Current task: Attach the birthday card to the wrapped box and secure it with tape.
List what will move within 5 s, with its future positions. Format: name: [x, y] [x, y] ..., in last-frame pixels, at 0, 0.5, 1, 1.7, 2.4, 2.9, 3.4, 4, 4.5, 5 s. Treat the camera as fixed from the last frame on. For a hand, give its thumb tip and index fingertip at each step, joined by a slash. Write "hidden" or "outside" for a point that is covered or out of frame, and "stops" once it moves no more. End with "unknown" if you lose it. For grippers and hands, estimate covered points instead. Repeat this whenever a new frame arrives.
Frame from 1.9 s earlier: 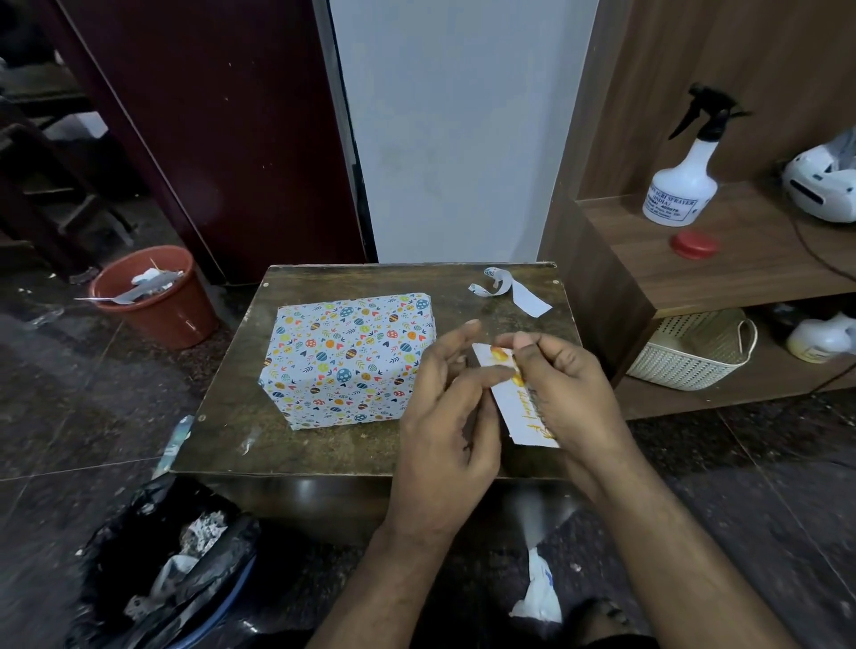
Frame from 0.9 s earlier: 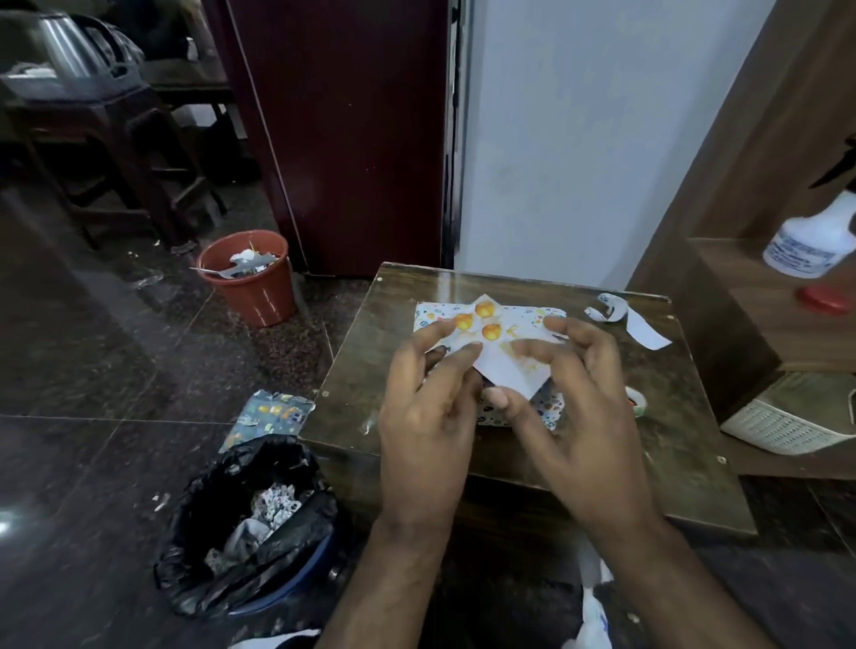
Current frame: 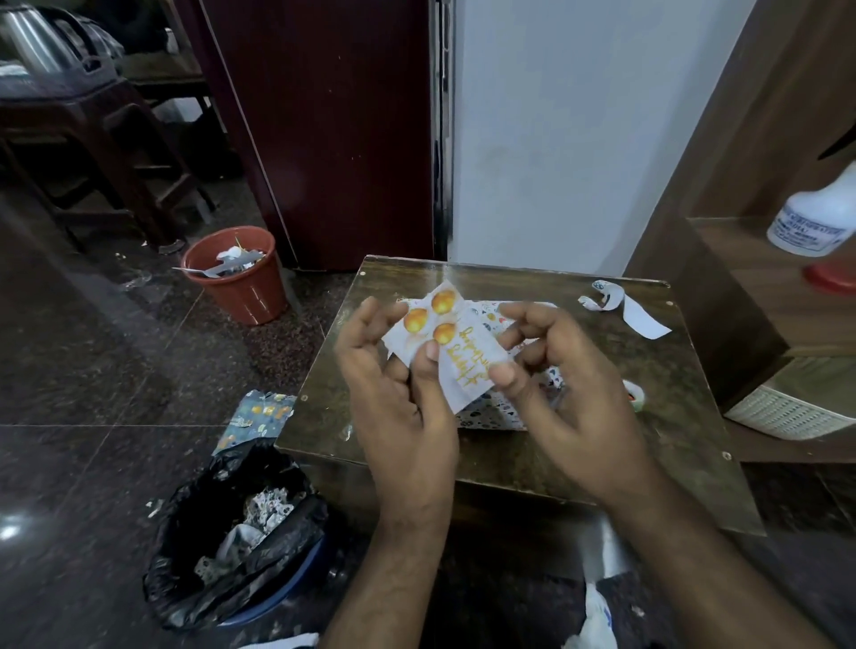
Happy Birthday card: [449, 345] [496, 347] [492, 330] [484, 335] [482, 330] [485, 337] stops
small roll of clear tape: [631, 395] [631, 395] [631, 395] [631, 395] hidden hidden [680, 384] [657, 430] [658, 440] [657, 437]
left hand: [425, 341]/[381, 302] [491, 360]/[440, 312] [502, 359]/[421, 290] [468, 361]/[460, 349] [538, 381]/[546, 354] [640, 427]/[652, 351] [677, 435]/[608, 341] [664, 427]/[640, 441] [673, 422]/[656, 431] [666, 417]/[668, 387]
right hand: [494, 361]/[503, 313] [536, 311]/[549, 283] [523, 328]/[524, 292] [509, 350]/[515, 315] [622, 338]/[608, 320] [621, 410]/[624, 375] [672, 382]/[664, 350] [647, 377]/[643, 389] [661, 370]/[647, 380] [670, 362]/[646, 368]

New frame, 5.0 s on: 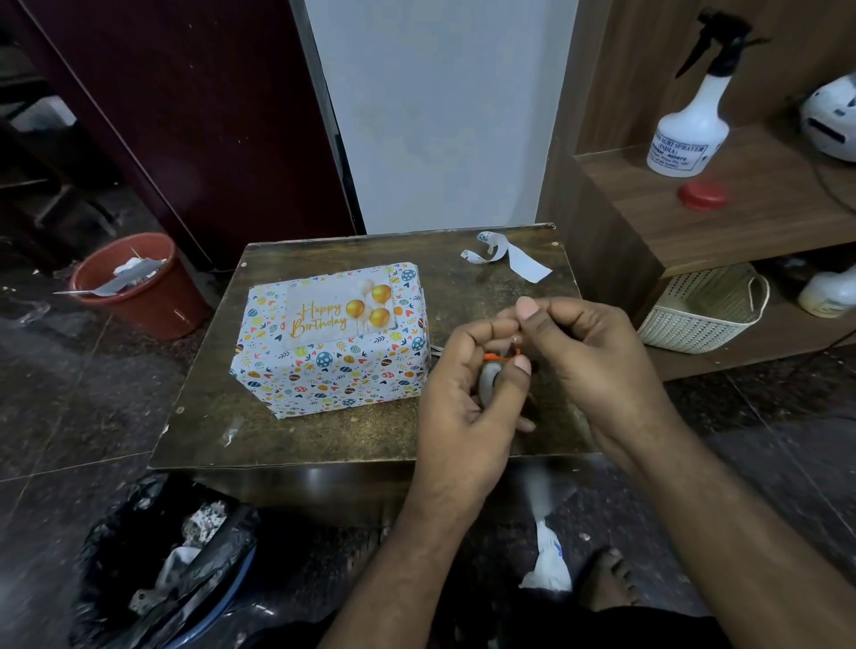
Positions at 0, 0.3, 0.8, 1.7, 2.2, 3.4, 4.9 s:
small roll of clear tape: [494, 383] [487, 388] [467, 397] [442, 400] [444, 402] [444, 395] [452, 380]
orange-handled scissors: [476, 359] [476, 359] [504, 381] [509, 390] [515, 411] [514, 359] [489, 354]
piece of clear tape: hidden hidden hidden hidden hidden [459, 337] [444, 306]
left hand: [518, 360]/[517, 329] [514, 368]/[508, 325] [492, 384]/[489, 338] [465, 386]/[465, 330] [466, 385]/[471, 332] [465, 375]/[456, 317] [481, 372]/[434, 286]
right hand: [523, 303]/[504, 314] [514, 366]/[498, 354] [493, 395]/[505, 367] [513, 426]/[498, 390] [530, 445]/[497, 406] [512, 394]/[508, 341] [474, 340]/[476, 366]

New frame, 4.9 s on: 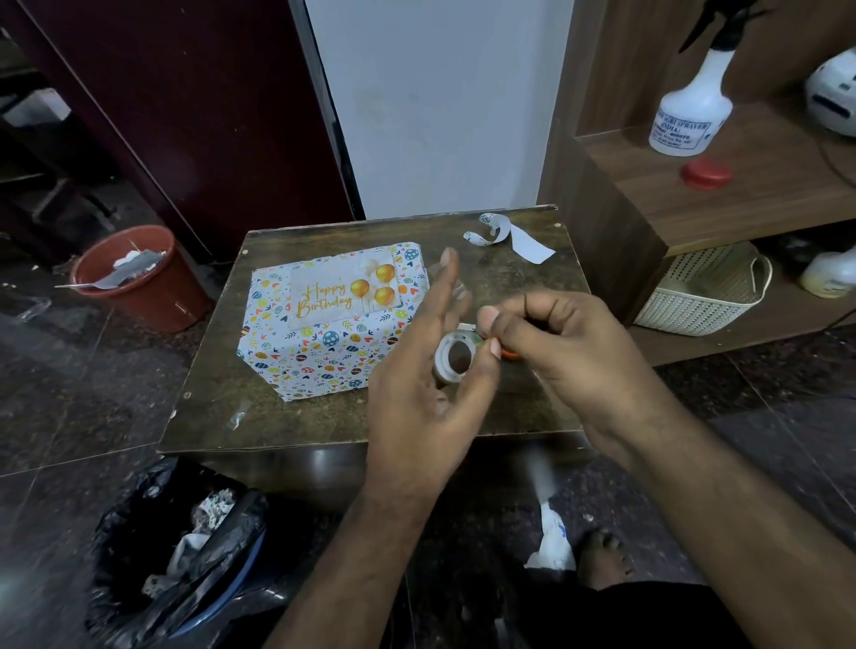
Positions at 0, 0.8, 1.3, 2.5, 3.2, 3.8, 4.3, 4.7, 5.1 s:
small roll of clear tape: [459, 356] [481, 372] [486, 378] [489, 384] stops
piece of clear tape: [449, 282] [474, 273] [503, 279] [362, 275] [276, 255] [271, 246] [274, 253] [275, 258] [268, 257]
left hand: [487, 348]/[439, 262] [502, 367]/[477, 266] [505, 375]/[463, 283] [335, 272]/[364, 285] [257, 243]/[270, 265] [263, 243]/[269, 254] [264, 250]/[270, 257] [267, 261]/[274, 275] [252, 256]/[265, 275]
right hand: [480, 317]/[482, 343] [491, 287]/[481, 311] [518, 273]/[514, 301] [364, 264]/[373, 299] [279, 236]/[300, 261] [260, 216]/[275, 255] [271, 240]/[285, 251] [277, 247]/[295, 265] [269, 244]/[292, 265]

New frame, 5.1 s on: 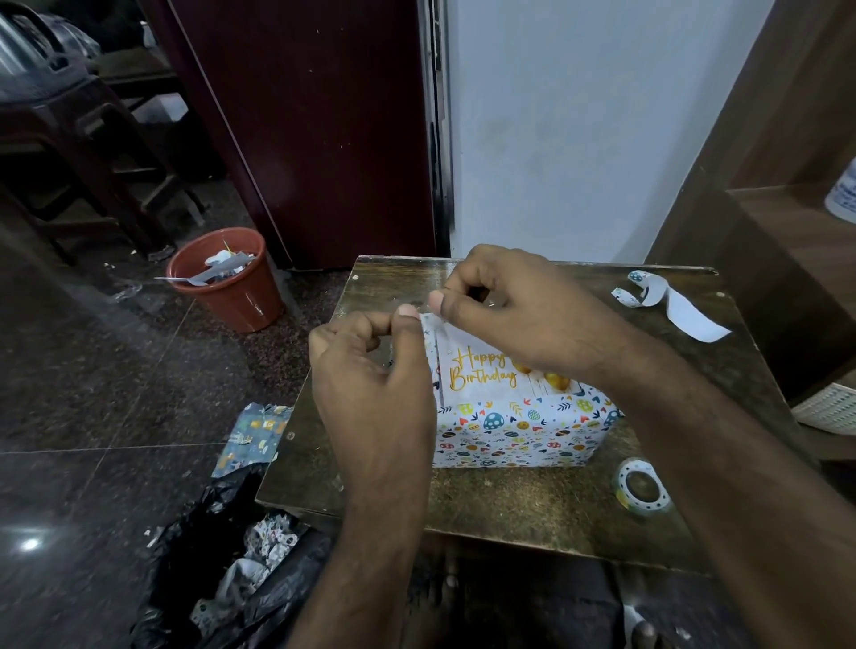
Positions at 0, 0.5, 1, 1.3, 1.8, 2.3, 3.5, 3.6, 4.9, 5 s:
small roll of clear tape: [642, 487] [642, 487] [642, 487] [642, 487] [642, 487] [642, 487] [652, 478] [645, 474] [680, 543] [688, 551]
piece of clear tape: [421, 306] [423, 307] [440, 330] hidden hidden hidden hidden hidden hidden hidden
left hand: [404, 304]/[414, 326] [457, 344]/[409, 298] [456, 349]/[440, 334] [454, 348]/[437, 345] [485, 361]/[476, 356] [696, 570]/[682, 536] [675, 484]/[687, 465] [660, 473]/[676, 466] [697, 530]/[708, 574] [716, 535]/[722, 590]
right hand: [426, 292]/[448, 319] [425, 295]/[447, 321] [424, 307]/[442, 322] [457, 292]/[467, 271] [542, 280]/[525, 270] [732, 512]/[730, 488] [766, 475]/[681, 482] [746, 501]/[673, 471] [763, 578]/[754, 579] [770, 586]/[780, 595]

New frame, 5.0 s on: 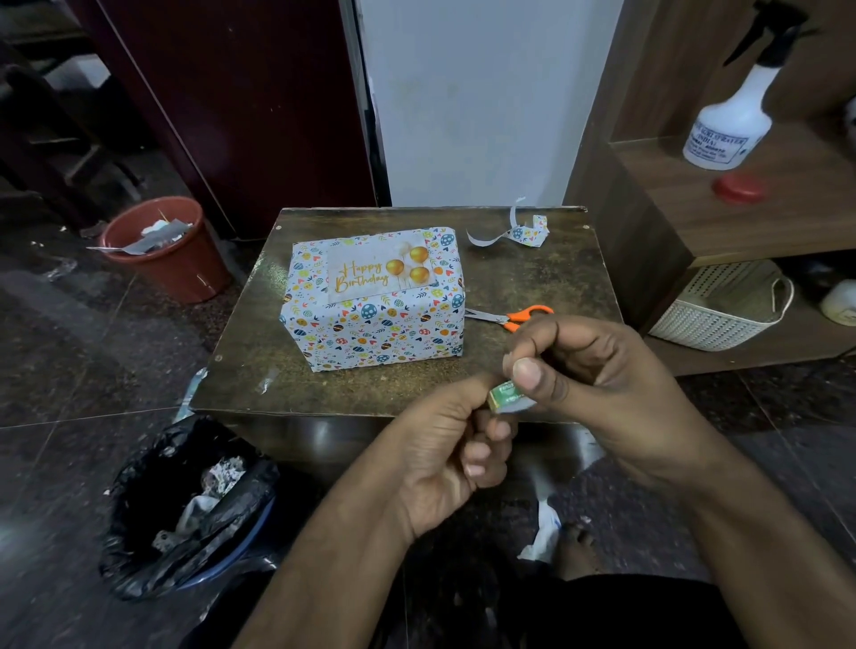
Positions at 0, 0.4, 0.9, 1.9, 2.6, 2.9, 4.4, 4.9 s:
small roll of clear tape: [511, 396] [504, 368] [538, 376] [512, 356] [512, 364] [508, 364] [496, 379] [494, 379]
orange-handled scissors: [511, 321] [511, 321] [511, 321] [511, 321] [511, 321] [511, 321] [532, 354] [549, 334]
left hand: [518, 374]/[509, 402] [543, 370]/[528, 317] [535, 358]/[552, 352] [524, 366]/[506, 311] [530, 343]/[524, 323] [526, 342]/[527, 312] [525, 377]/[527, 329] [517, 375]/[521, 333]
right hand: [505, 371]/[514, 378] [519, 335]/[510, 334] [538, 319]/[517, 319] [521, 330]/[504, 319] [527, 321]/[516, 314] [526, 308]/[519, 304] [533, 363]/[549, 354] [536, 356]/[558, 348]

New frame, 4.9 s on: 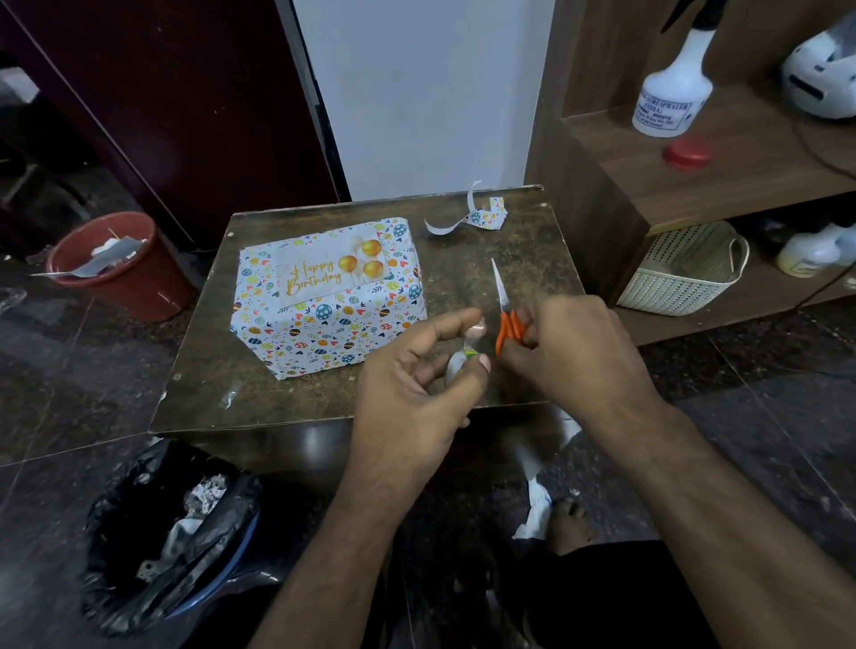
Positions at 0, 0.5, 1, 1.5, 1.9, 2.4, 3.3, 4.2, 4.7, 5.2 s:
small roll of clear tape: [463, 367] [437, 366] [419, 361] [427, 366] [425, 364] [423, 364] [432, 363] [442, 348] [460, 335] [506, 320]
orange-handled scissors: [507, 316] [489, 327] [488, 379] [486, 378] [485, 374] [480, 380] [491, 321] stops
left hand: [481, 361]/[480, 318] [454, 360]/[451, 317] [438, 359]/[435, 312] [447, 366]/[448, 318] [443, 366]/[445, 320] [446, 363]/[439, 310] [453, 361]/[448, 309] [467, 346]/[429, 279] [496, 334]/[437, 267] [486, 340]/[450, 272]
right hand: [500, 339]/[522, 329] [486, 364]/[474, 316] [499, 410]/[470, 366] [499, 403]/[471, 383] [494, 394]/[467, 378] [479, 419]/[459, 362] [444, 320]/[441, 359] [466, 312]/[464, 321] [507, 295]/[491, 300] [497, 328]/[500, 286]

